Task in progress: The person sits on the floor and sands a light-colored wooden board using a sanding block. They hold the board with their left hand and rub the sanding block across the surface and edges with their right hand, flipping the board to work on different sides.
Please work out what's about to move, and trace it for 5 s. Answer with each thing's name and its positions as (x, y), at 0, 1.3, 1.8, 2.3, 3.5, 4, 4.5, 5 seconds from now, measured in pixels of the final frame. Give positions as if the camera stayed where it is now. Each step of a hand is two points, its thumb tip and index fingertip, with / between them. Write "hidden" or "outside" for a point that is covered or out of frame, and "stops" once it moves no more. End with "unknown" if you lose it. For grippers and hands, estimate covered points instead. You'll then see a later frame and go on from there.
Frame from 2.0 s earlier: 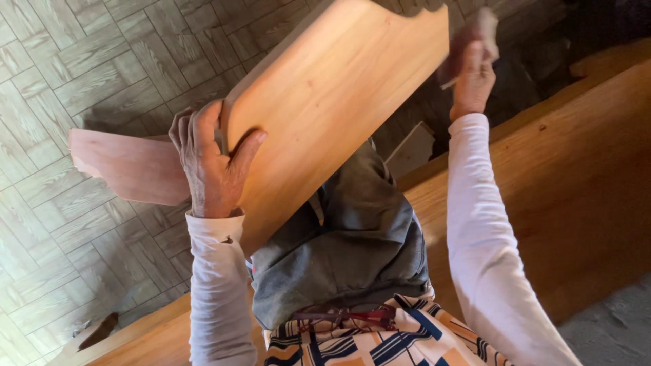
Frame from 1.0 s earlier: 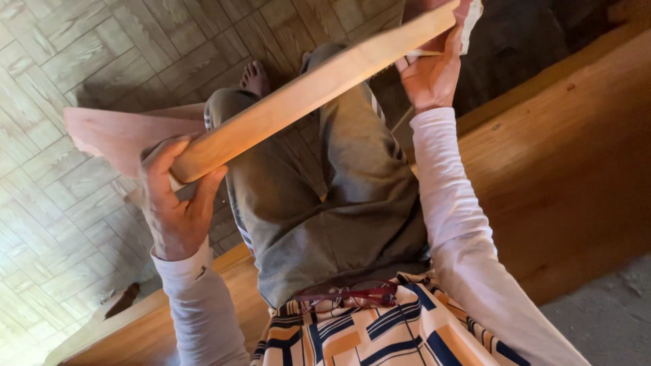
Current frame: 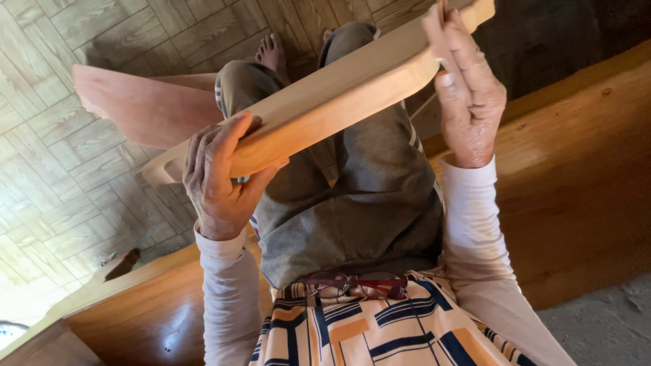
light wooden board with scalloped ends: (320, 105) (334, 104) (326, 101) (328, 106) (326, 109) (330, 113) (333, 115) (339, 103)
reddish sandpaper sanding block: (439, 36) (531, 33) (528, 60) (536, 73) (427, 84) (522, 39) (454, 68) (522, 13)
left hand: (283, 155)/(241, 119) (292, 171)/(262, 151) (292, 168)/(261, 148) (293, 173)/(266, 153) (291, 175)/(264, 157) (294, 178)/(271, 163) (298, 179)/(273, 164) (298, 188)/(277, 166)
right hand: (449, 72)/(453, 24) (541, 40)/(536, 63) (522, 88)/(512, 75) (520, 108)/(505, 59) (423, 118)/(430, 90) (512, 60)/(489, 23) (451, 102)/(439, 66) (517, 38)/(491, 26)

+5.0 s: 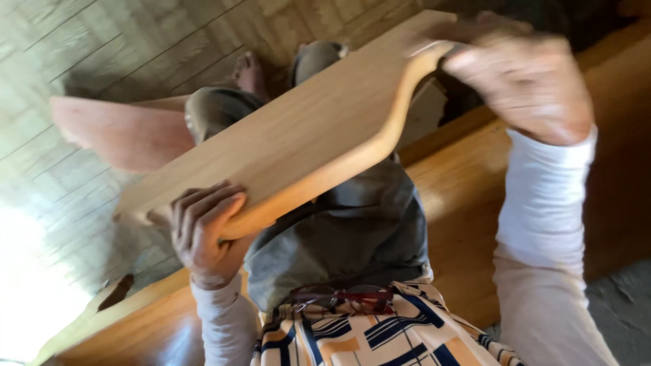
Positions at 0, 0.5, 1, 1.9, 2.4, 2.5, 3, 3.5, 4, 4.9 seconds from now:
reddish sandpaper sanding block: (456, 39) (558, 22) (506, 61) (407, 105) (410, 172) (417, 168) (412, 131) (417, 106) (411, 159) (423, 94)
left hand: (261, 220)/(238, 200) (255, 222)/(240, 206) (256, 217)/(246, 206) (264, 219)/(244, 208) (263, 222)/(246, 210) (266, 222)/(245, 209) (270, 219)/(247, 207) (269, 220)/(249, 208) (268, 214)/(251, 207) (269, 215)/(258, 206)
right hand: (453, 63)/(430, 51) (586, 41)/(581, 3) (490, 70)/(466, 55) (400, 132)/(400, 96) (402, 169)/(405, 148) (406, 163)/(401, 150) (402, 180)/(412, 132) (415, 128)/(424, 98) (402, 196)/(396, 145) (434, 125)/(407, 97)

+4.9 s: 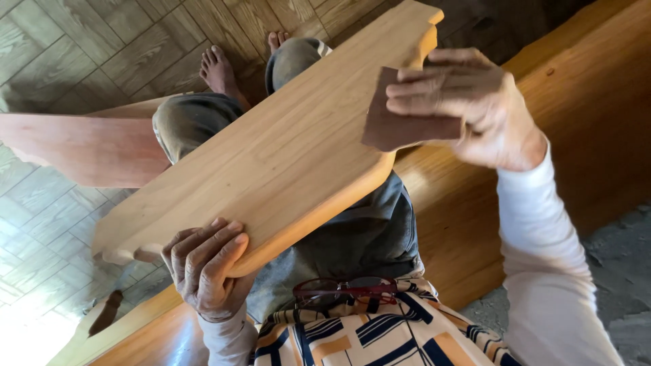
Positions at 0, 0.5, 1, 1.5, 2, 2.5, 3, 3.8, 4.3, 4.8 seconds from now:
light wooden board with scalloped ends: (280, 161) (285, 161) (290, 151) (283, 150) (278, 153) (279, 153) (281, 148) (289, 145) (283, 151) (284, 151)
reddish sandpaper sanding block: (409, 110) (424, 89) (509, 79) (387, 179) (386, 192) (407, 141) (409, 103) (411, 109) (410, 175) (540, 53)
left hand: (256, 246)/(242, 239) (256, 246)/(250, 242) (252, 248)/(246, 238) (261, 248)/(244, 235) (255, 241)/(240, 234) (262, 242)/(243, 234) (259, 241)/(233, 232) (257, 236)/(229, 232) (256, 241)/(233, 234) (256, 246)/(239, 237)
right hand: (421, 144)/(392, 112) (449, 95)/(415, 78) (486, 93)/(478, 66) (392, 233)/(380, 166) (387, 187)/(377, 180) (408, 149)/(415, 122) (411, 110)/(410, 84) (413, 132)/(401, 102) (422, 202)/(391, 153) (524, 86)/(533, 64)

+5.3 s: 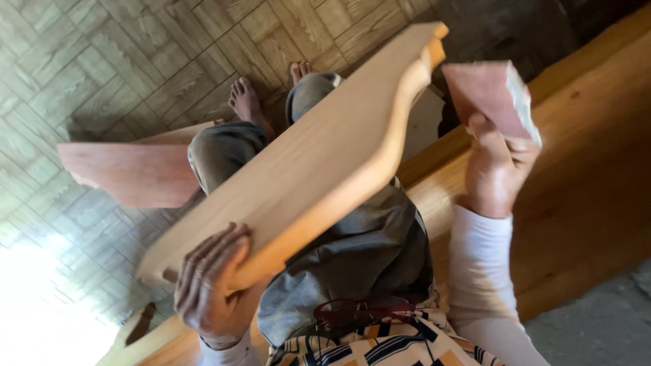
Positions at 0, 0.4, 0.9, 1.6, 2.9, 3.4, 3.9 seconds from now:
light wooden board with scalloped ends: (305, 175) (301, 146) (291, 163) (278, 181) (276, 189) (257, 208) (233, 185)
reddish sandpaper sanding block: (491, 99) (376, 105) (361, 135) (368, 100) (222, 287) (319, 153) (325, 127)
left hand: (279, 264)/(243, 241) (255, 230)/(211, 216) (249, 243)/(210, 234) (221, 258)/(201, 245) (212, 266)/(201, 250) (228, 256)/(200, 248) (237, 202)/(193, 202)
right hand: (477, 118)/(483, 118) (440, 147)/(369, 111) (384, 143)/(370, 93) (386, 132)/(378, 92) (258, 296)/(219, 280) (359, 163)/(317, 129) (321, 100)/(350, 148)

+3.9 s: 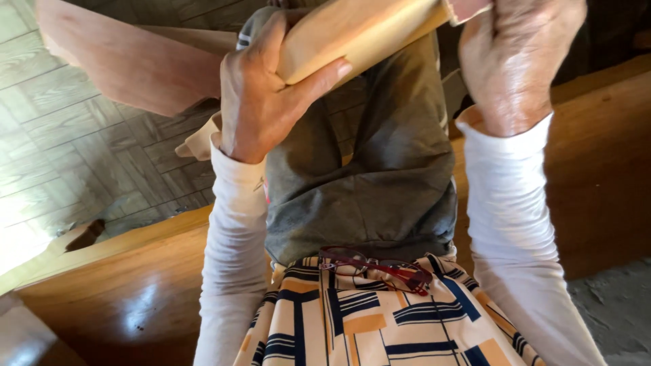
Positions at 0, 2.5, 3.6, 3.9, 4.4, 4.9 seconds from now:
light wooden board with scalloped ends: (351, 39) (340, 54) (339, 58) (363, 65) (371, 57) (376, 39)
reddish sandpaper sanding block: (468, 8) outside (371, 54) outside outside (628, 4)
left hand: (347, 63)/(292, 49) (323, 97)/(284, 78) (308, 103)/(298, 70) (325, 125)/(305, 91) (331, 132)/(315, 95) (376, 89)/(341, 50)
right hand: outside/(497, 33) outside (450, 20)/(419, 0) (571, 5)/outside (616, 30)/(623, 39) (604, 33)/(601, 38)

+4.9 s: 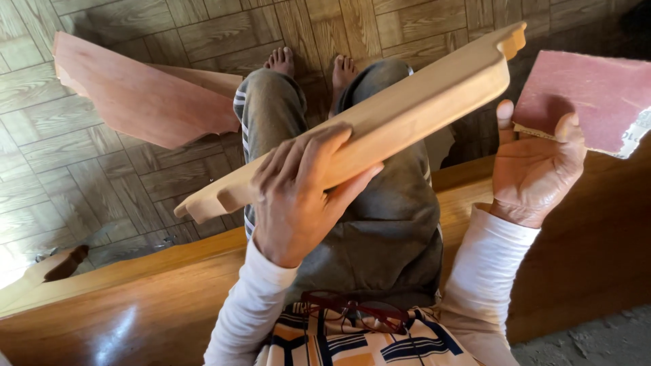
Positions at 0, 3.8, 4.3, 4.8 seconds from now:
light wooden board with scalloped ends: (376, 124) (365, 80) (366, 78) (357, 107)
reddish sandpaper sanding block: (585, 102) (297, 132) (295, 130) (362, 115)
left hand: (374, 163)/(346, 132) (283, 134)/(265, 94) (288, 140)/(276, 110) (307, 149)/(282, 128)
right hand: (567, 123)/(566, 125) (340, 118)/(306, 109) (356, 96)/(317, 102) (428, 108)/(415, 62)

